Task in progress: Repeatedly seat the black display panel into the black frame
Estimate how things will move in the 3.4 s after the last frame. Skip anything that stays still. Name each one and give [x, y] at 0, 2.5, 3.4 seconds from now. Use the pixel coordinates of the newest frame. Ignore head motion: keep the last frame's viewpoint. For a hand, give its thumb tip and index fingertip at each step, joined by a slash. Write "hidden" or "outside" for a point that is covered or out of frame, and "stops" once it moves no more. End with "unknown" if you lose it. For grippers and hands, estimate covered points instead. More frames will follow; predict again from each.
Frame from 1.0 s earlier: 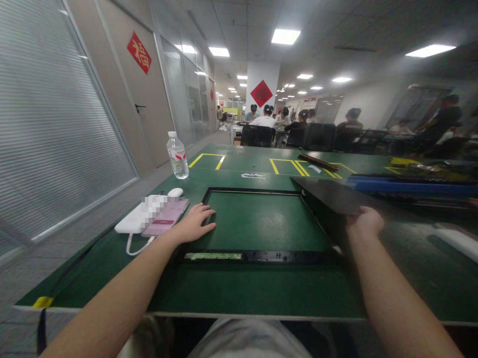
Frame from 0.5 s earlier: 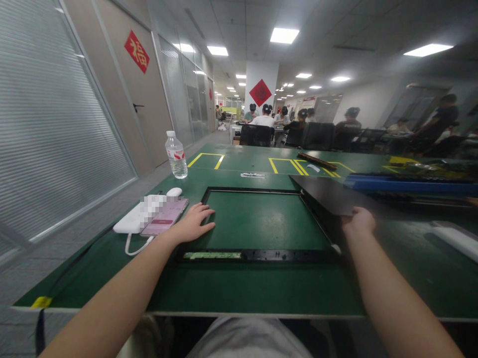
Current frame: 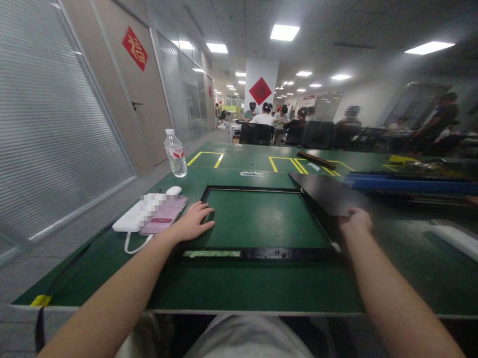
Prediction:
black display panel: [332, 195] [251, 201] [253, 206]
left hand: [215, 223]/[215, 212] [193, 194]/[199, 188] [205, 202]/[206, 196]
right hand: [347, 210]/[354, 208] [317, 205]/[313, 201] [319, 207]/[316, 206]

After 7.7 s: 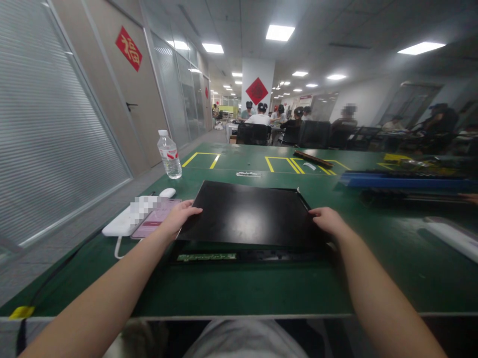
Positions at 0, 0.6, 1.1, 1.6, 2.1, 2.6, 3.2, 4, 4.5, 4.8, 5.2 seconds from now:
left hand: [204, 211]/[204, 204] [205, 210]/[201, 202] [208, 211]/[199, 203] [209, 209]/[204, 202] [209, 213]/[204, 207] [208, 217]/[204, 212] stops

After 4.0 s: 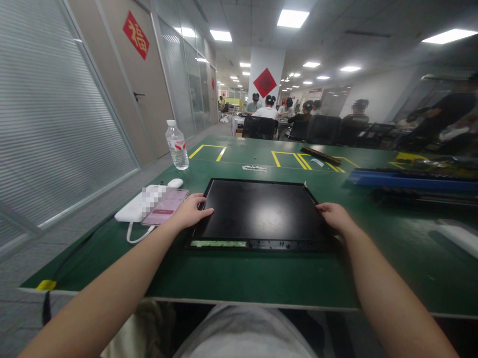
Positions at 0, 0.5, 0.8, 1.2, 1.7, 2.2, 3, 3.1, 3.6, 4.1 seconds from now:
left hand: [213, 210]/[209, 204] [213, 210]/[210, 205] [213, 210]/[210, 204] [213, 210]/[210, 203] [216, 216]/[214, 201] [211, 237]/[223, 212] [209, 237]/[226, 217] [209, 236]/[225, 217] [210, 231]/[222, 213] [200, 208]/[212, 202]

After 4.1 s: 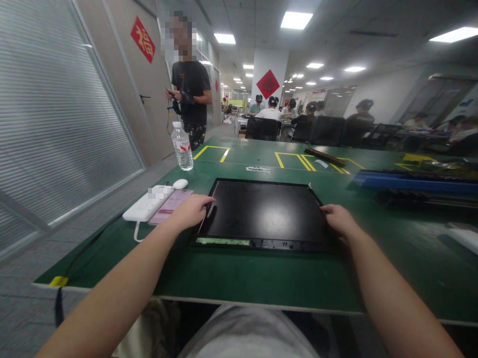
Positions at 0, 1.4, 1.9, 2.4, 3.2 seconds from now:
left hand: [204, 208]/[216, 202] [204, 210]/[216, 206] [204, 208]/[216, 200] [212, 200]/[212, 188] [217, 204]/[215, 191]

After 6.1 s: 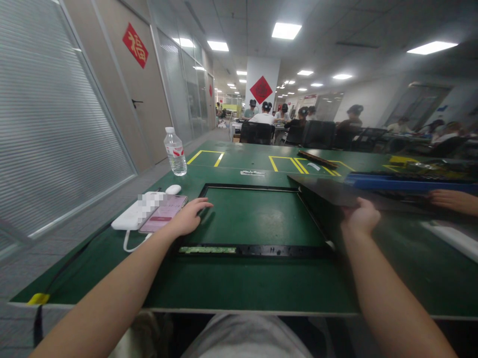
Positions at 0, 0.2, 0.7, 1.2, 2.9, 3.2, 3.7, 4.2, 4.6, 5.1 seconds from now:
black display panel: [332, 193] [333, 193] [332, 193] [330, 194] [296, 187] [287, 190] [271, 195] [265, 193] [258, 188] [260, 195]
left hand: [197, 220]/[213, 207] [198, 220]/[213, 207] [199, 220]/[214, 210] [198, 220]/[214, 211] [208, 199]/[208, 192] [199, 190]/[200, 187] [201, 196]/[204, 190] [202, 195]/[202, 183] [201, 194]/[195, 173] [209, 201]/[200, 179]
right hand: [356, 199]/[362, 200] [353, 201]/[359, 201] [345, 203]/[351, 204] [341, 209]/[347, 207] [343, 196]/[345, 188] [344, 196]/[343, 190] [338, 199]/[340, 196] unknown

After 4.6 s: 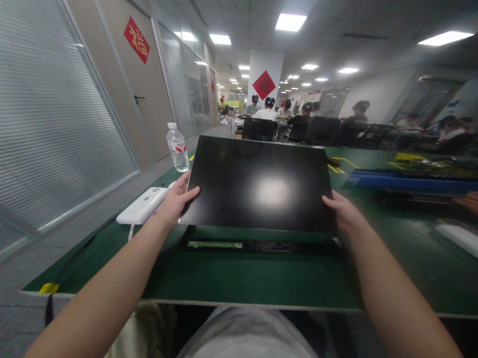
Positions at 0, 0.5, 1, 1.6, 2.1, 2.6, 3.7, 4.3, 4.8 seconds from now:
black display panel: [261, 184] [263, 191] [264, 197] [262, 200] stops
left hand: [203, 189]/[198, 169] [212, 196]/[202, 175] [216, 203]/[206, 184] [218, 206]/[210, 190] [217, 206]/[211, 187] stops
right hand: [319, 199]/[319, 190] [316, 202]/[316, 197] [315, 203]/[314, 202] [313, 205]/[313, 205] [313, 205]/[313, 205] [310, 207]/[311, 202] stops

